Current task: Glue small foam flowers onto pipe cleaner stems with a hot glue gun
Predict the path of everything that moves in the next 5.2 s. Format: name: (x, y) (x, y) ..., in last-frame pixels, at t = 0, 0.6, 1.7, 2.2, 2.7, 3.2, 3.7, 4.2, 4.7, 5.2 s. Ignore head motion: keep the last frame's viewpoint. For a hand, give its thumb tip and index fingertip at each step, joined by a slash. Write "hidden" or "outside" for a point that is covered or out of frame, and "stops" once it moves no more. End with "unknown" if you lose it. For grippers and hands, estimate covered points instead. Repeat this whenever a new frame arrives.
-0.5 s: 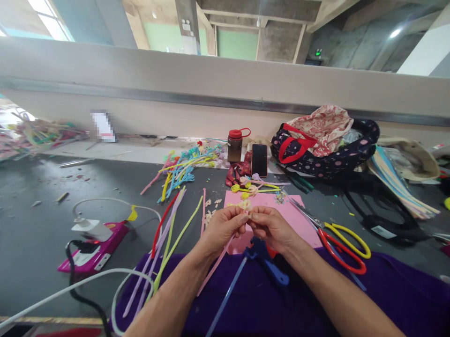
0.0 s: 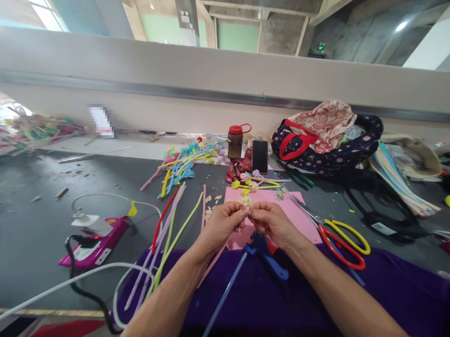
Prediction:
pink pipe cleaner with cream flower: (224, 246) (225, 246) (223, 246) (224, 246) (223, 246) (223, 247) (223, 247) (224, 246) (244, 220) (244, 222)
left hand: (250, 211)/(245, 218) (252, 212)/(246, 220) (249, 210)/(245, 218) (250, 210)/(245, 218) (251, 214)/(246, 219) (250, 217)/(247, 221) (251, 215)/(248, 220) (251, 213)/(246, 220) (268, 190)/(264, 199) (262, 195)/(259, 201)
right hand: (251, 215)/(253, 219) (253, 216)/(255, 218) (251, 213)/(251, 215) (252, 214)/(253, 215) (251, 216)/(254, 218) (252, 222)/(255, 221) (253, 219)/(256, 220) (252, 214)/(254, 217) (270, 194)/(269, 197) (264, 196)/(265, 202)

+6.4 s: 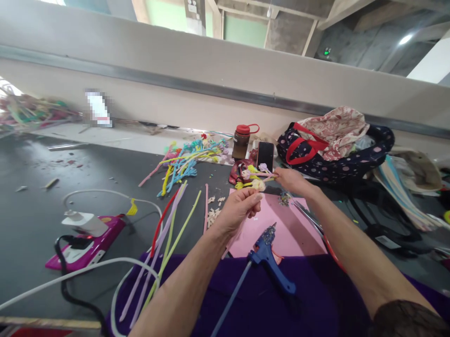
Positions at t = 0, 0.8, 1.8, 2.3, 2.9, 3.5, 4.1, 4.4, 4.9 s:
pink pipe cleaner with cream flower: (242, 222) (240, 218) (242, 222) (246, 232) (244, 240) stops
blue hot glue gun: (265, 253) (265, 253) (296, 237) (300, 216) (294, 226) (292, 226) stops
bunch of yellow and lilac flower stems: (257, 176) (224, 173) (220, 175) stops
left hand: (263, 195)/(258, 204) (253, 188)/(251, 197) (256, 190)/(253, 201) (251, 195)/(253, 207) (255, 200)/(257, 211) stops
right hand: (276, 178)/(275, 178) (249, 171)/(246, 169) (295, 251)/(287, 248) (299, 231)/(281, 224) (294, 239)/(275, 239) (290, 238)/(273, 234) (289, 239)/(275, 239) (287, 239)/(275, 238) (286, 240)/(279, 258)

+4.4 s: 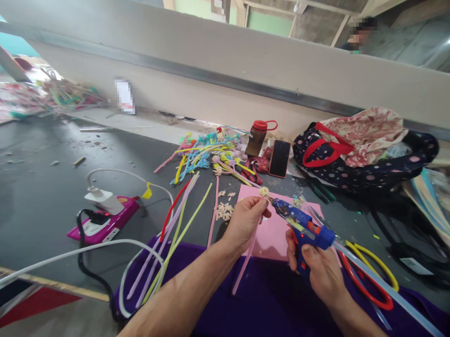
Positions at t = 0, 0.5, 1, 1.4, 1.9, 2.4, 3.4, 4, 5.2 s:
pink pipe cleaner with cream flower: (252, 239) (253, 238) (252, 238) (253, 239) (252, 238) (252, 238) (245, 233) (247, 235) (246, 237)
blue hot glue gun: (305, 229) (304, 229) (303, 229) (304, 228) (305, 229) (307, 227) (273, 247) stops
right hand: (302, 244)/(287, 241) (300, 245)/(290, 263) (299, 244)/(290, 266) (300, 245)/(292, 265) (301, 244)/(293, 266) (303, 244)/(293, 263) (276, 261)/(282, 254) (274, 231)/(268, 233) (324, 182)/(324, 177)

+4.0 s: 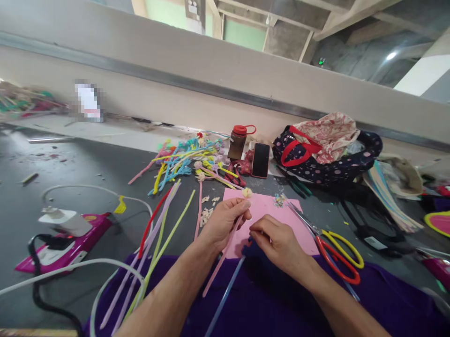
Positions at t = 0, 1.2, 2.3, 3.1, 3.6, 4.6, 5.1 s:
pink pipe cleaner with cream flower: (231, 238) (230, 240) (233, 241) (228, 248) (227, 250) stops
left hand: (251, 202)/(249, 214) (252, 202)/(249, 214) (253, 203)/(251, 215) (260, 216)/(259, 224) (260, 219)/(259, 227) (259, 220)/(254, 228) (260, 219)/(254, 227)
right hand: (257, 231)/(251, 234) (301, 180)/(300, 176) (257, 207)/(254, 208) (275, 207)/(270, 210) (268, 214)/(263, 216) (265, 216)/(262, 218) (264, 217)/(263, 220)

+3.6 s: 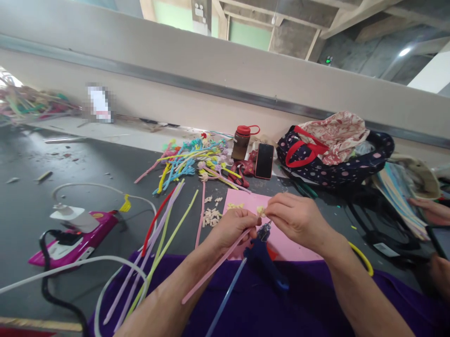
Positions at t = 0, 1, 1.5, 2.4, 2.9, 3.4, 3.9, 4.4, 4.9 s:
left hand: (262, 221)/(261, 229) (262, 221)/(256, 230) (262, 221)/(256, 229) (260, 217)/(259, 225) (258, 210)/(258, 219) (258, 212)/(258, 220) (259, 211)/(259, 221) (262, 214)/(260, 224) (262, 216)/(259, 224)
right hand: (271, 216)/(266, 217) (268, 218)/(264, 220) (267, 218)/(266, 222) (271, 216)/(264, 216) (273, 209)/(262, 206) (271, 213)/(258, 210) (268, 210)/(260, 197) (264, 211)/(255, 203) (263, 211)/(255, 203)

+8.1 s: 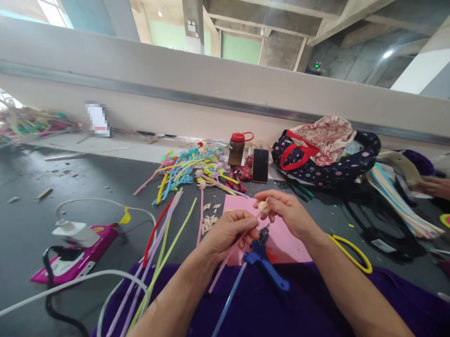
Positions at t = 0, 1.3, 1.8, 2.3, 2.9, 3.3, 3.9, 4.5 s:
left hand: (258, 220)/(256, 227) (250, 213)/(254, 221) (253, 216)/(256, 220) (252, 215)/(251, 221) (255, 218)/(251, 227) (256, 218)/(252, 228) (255, 220)/(250, 224) (253, 218)/(251, 219)
right hand: (266, 201)/(257, 198) (266, 203)/(260, 194) (262, 210)/(257, 200) (268, 206)/(261, 199) (261, 223)/(255, 204) (260, 221)/(254, 207) (267, 210)/(260, 198) (263, 212)/(259, 206)

